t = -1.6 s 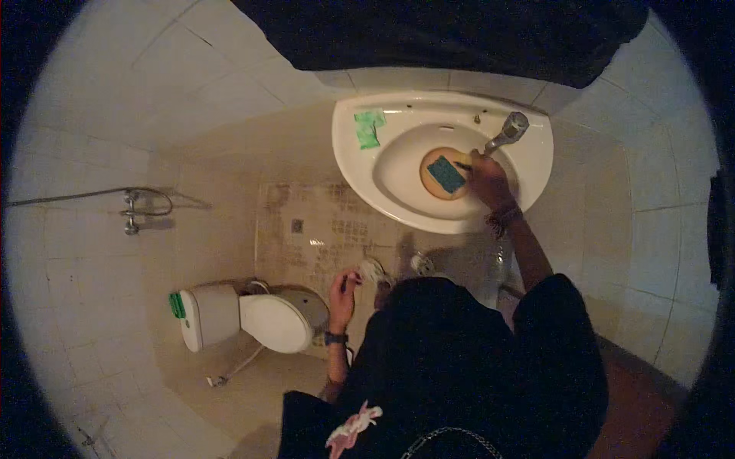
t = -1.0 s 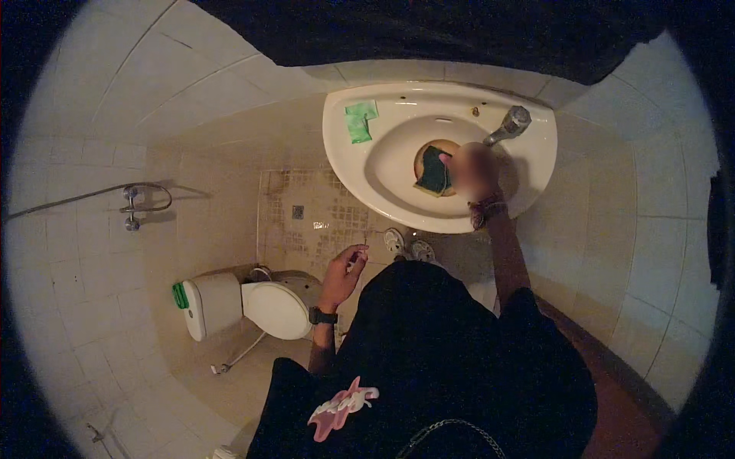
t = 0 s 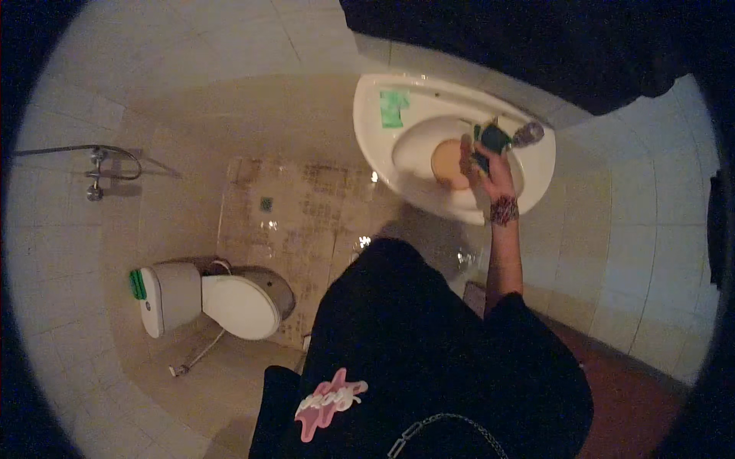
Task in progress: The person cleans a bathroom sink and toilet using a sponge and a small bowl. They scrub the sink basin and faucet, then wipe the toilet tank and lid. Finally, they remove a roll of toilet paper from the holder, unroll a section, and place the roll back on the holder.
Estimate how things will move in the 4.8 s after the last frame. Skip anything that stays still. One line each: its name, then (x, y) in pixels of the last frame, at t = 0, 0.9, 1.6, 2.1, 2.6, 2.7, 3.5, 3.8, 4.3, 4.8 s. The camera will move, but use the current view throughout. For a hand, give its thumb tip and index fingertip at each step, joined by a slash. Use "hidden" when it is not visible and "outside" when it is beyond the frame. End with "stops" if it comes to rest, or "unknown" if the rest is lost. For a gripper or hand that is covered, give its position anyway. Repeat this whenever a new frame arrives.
small orange bowl: (452, 164) (452, 164) (452, 164) (452, 165) (444, 135) (411, 129) (123, 199) (122, 190) (216, 188) (233, 203)
yellow and dark green sponge: (494, 139) (514, 86) (539, 294) (506, 310) (479, 321) (487, 308) hidden hidden (540, 241) hidden
left hand: (310, 316)/(315, 317) (308, 318)/(315, 318) (362, 182)/(361, 174) (431, 163)/(424, 159) (414, 128)/(410, 133) (377, 126)/(373, 130) (115, 187)/(117, 191) (115, 190)/(110, 193) (201, 192)/(194, 192) (212, 216)/(203, 211)
right hand: (479, 148)/(483, 146) (495, 86)/(498, 93) (533, 287)/(538, 294) (435, 347)/(431, 350) (476, 314)/(471, 316) (480, 303)/(475, 306) (489, 291)/(480, 293) (505, 315)/(494, 312) (541, 233)/(560, 236) (453, 164)/(456, 148)

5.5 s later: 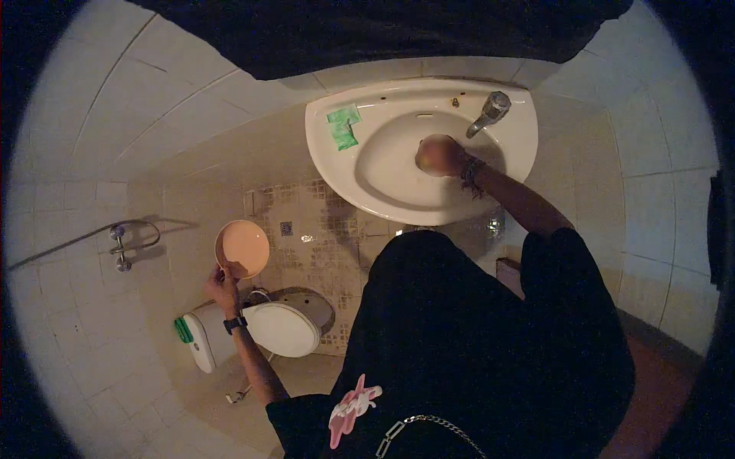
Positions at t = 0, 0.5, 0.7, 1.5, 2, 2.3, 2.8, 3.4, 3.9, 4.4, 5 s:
small orange bowl: (242, 249) (251, 250) (253, 239) (264, 230) (258, 234) (263, 258) (264, 265) (278, 296) (277, 296) (275, 283) (278, 261)
yellow and dark green sponge: hidden (533, 133) (559, 86) (522, 139) (531, 143) (526, 204) (400, 148) (387, 159) (394, 147) (405, 134) (411, 172)
round black drain plug: (459, 143) (505, 122) (545, 81) (525, 96) (512, 106) stops
left hand: (226, 263)/(224, 260) (236, 263)/(235, 258) (235, 251)/(234, 245) (248, 241)/(246, 236) (243, 247)/(243, 243) (257, 274)/(258, 271) (268, 282)/(269, 278) (284, 312)/(288, 309) (284, 309)/(288, 307) (280, 299)/(283, 296) (279, 275)/(281, 273)
right hand: (431, 164)/(425, 156) (513, 133)/(518, 116) (551, 86)/(558, 72) (492, 103)/(510, 96) (514, 111)/(519, 76) (529, 193)/(524, 178) (393, 150)/(401, 117) (384, 168)/(389, 161) (392, 149)/(397, 138) (402, 128)/(409, 124) (400, 178)/(410, 165)

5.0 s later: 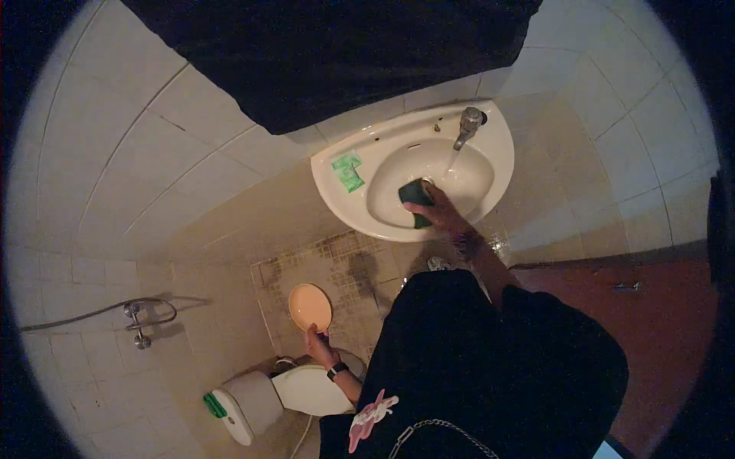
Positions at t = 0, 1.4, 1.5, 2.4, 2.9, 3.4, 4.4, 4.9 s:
small orange bowl: (310, 309) (324, 301) (326, 303) (324, 311) (326, 309) (333, 309) (343, 302) (346, 292)
yellow and dark green sponge: (416, 196) (451, 148) (449, 149) (438, 153) (429, 151) (482, 136) (424, 187) (478, 112)
left hand: (312, 324)/(314, 323) (327, 320)/(329, 320) (328, 322)/(330, 322) (328, 330)/(329, 328) (329, 329)/(329, 326) (332, 329)/(334, 327) (340, 319)/(344, 318) (339, 311)/(340, 309)
right hand: (408, 203)/(413, 192) (457, 131)/(444, 126) (458, 128)/(441, 128) (428, 132)/(424, 133) (429, 127)/(434, 144) (468, 108)/(466, 113) (427, 157)/(425, 160) (469, 124)/(467, 103)

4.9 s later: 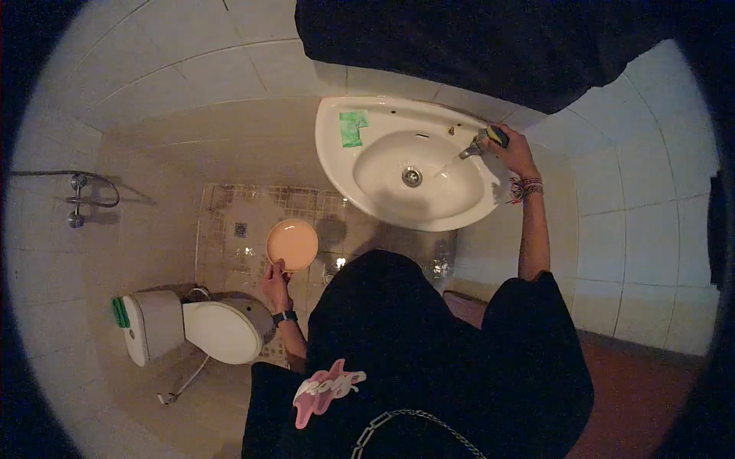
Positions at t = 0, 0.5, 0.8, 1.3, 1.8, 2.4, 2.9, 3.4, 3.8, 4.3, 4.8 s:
small orange bowl: (292, 244) (294, 244) (283, 255) (295, 207) (343, 178) (323, 184) (312, 182) (305, 189) (296, 172) (297, 183) (271, 253)
teal scouring sponge: hidden hidden hidden hidden (353, 201) (330, 198) (318, 193) (311, 198) (302, 181) (305, 193) (283, 258)
yellow and dark green sponge: (497, 137) (495, 129) (495, 184) (400, 171) (377, 174) (508, 145) (477, 195) (501, 193) (494, 175) (429, 217) (365, 179)
chrome faucet knob: (488, 138) (487, 136) (473, 136) stops
left hand: (278, 261)/(279, 259) (280, 260)/(282, 258) (271, 271)/(274, 270) (283, 222)/(273, 208) (333, 202)/(338, 203) (309, 202)/(315, 207) (298, 200)/(300, 197) (295, 204)/(298, 203) (287, 189)/(287, 184) (287, 200)/(289, 196) (267, 268)/(274, 268)
right hand: (485, 143)/(492, 124) (477, 131)/(498, 127) (494, 174)/(513, 167) (396, 183)/(396, 164) (381, 186)/(381, 169) (502, 153)/(514, 137) (473, 206)/(475, 195) (500, 202)/(504, 196) (490, 189)/(493, 177) (408, 219)/(411, 213) (372, 173)/(372, 173)

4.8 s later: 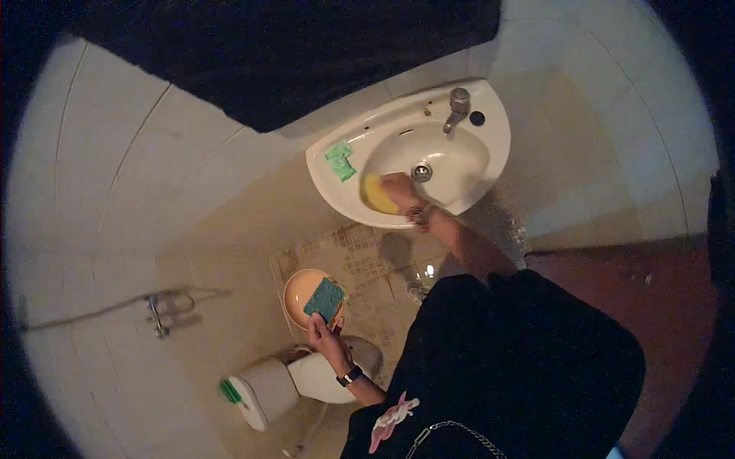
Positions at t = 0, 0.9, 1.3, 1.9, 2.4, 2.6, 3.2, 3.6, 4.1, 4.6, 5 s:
small orange bowl: (312, 299) (346, 325) (356, 337) (353, 336) (347, 329) (354, 334) (351, 323) (354, 323) (357, 324) (352, 319) (353, 314)
teal scouring sponge: (325, 299) (359, 320) (367, 332) (363, 331) (358, 324) (365, 329) (362, 318) (366, 318) (368, 319) (364, 316) (364, 311)
yellow and dark green sponge: (378, 193) (326, 168) (342, 207) (456, 191) (333, 201) (379, 225) (456, 191) (305, 150) (381, 110) (392, 119) (374, 131)
left hand: (313, 314)/(322, 311) (354, 341)/(361, 333) (365, 349)/(372, 344) (360, 349)/(366, 342) (355, 344)/(360, 337) (360, 346)/(366, 339) (358, 335)/(365, 328) (363, 335)/(368, 328) (364, 335)/(371, 329) (358, 329)/(364, 323) (354, 328)/(364, 322)
right hand: (381, 184)/(383, 184) (336, 168)/(325, 160) (355, 205)/(340, 209) (460, 179)/(446, 189) (341, 215)/(335, 219) (391, 224)/(383, 230) (467, 171)/(451, 181) (328, 141)/(311, 146) (396, 119)/(380, 117) (396, 109)/(386, 113) (383, 144)/(362, 142)

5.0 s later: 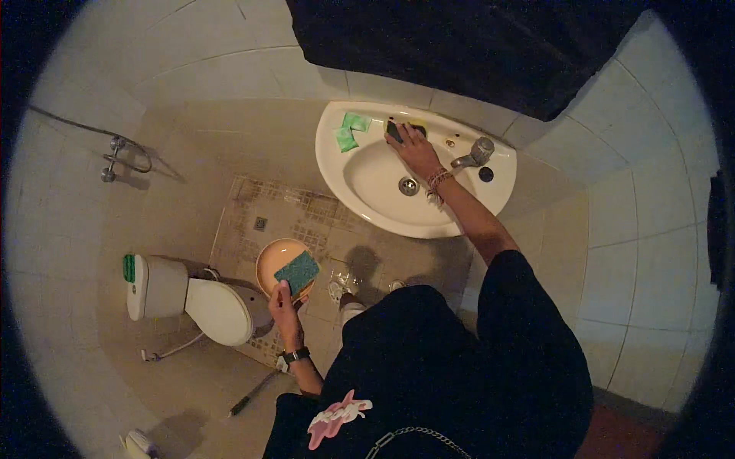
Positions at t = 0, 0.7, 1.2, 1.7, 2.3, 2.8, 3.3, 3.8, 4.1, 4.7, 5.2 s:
small orange bowl: (286, 270) (272, 285) (267, 312) (263, 315) (262, 282) (263, 284) (268, 292) (275, 296) (277, 286) (289, 268) (304, 258)
teal scouring sponge: (297, 272) (282, 286) (277, 309) (270, 312) (269, 282) (271, 283) (275, 292) (281, 295) (284, 286) (296, 269) (311, 261)
yellow and dark green sponge: (402, 131) (391, 142) (335, 137) (384, 207) (392, 136) (365, 192) (356, 183) (386, 201) (406, 213) (557, 200) (446, 276)
left hand: (281, 282)/(291, 283) (272, 298)/(277, 296) (271, 323)/(275, 320) (265, 325)/(267, 323) (262, 297)/(263, 291) (262, 298)/(265, 293) (268, 303)/(270, 298) (271, 305)/(275, 301) (274, 298)/(278, 296) (287, 275)/(291, 272) (299, 266)/(299, 259)
right hand: (402, 146)/(387, 132) (398, 150)/(391, 133) (325, 151)/(325, 150) (393, 218)/(388, 217) (379, 147)/(389, 132) (374, 197)/(372, 195) (367, 193)/(368, 191) (377, 159)/(379, 157) (405, 208)/(399, 206) (560, 205)/(565, 197) (463, 268)/(461, 261)

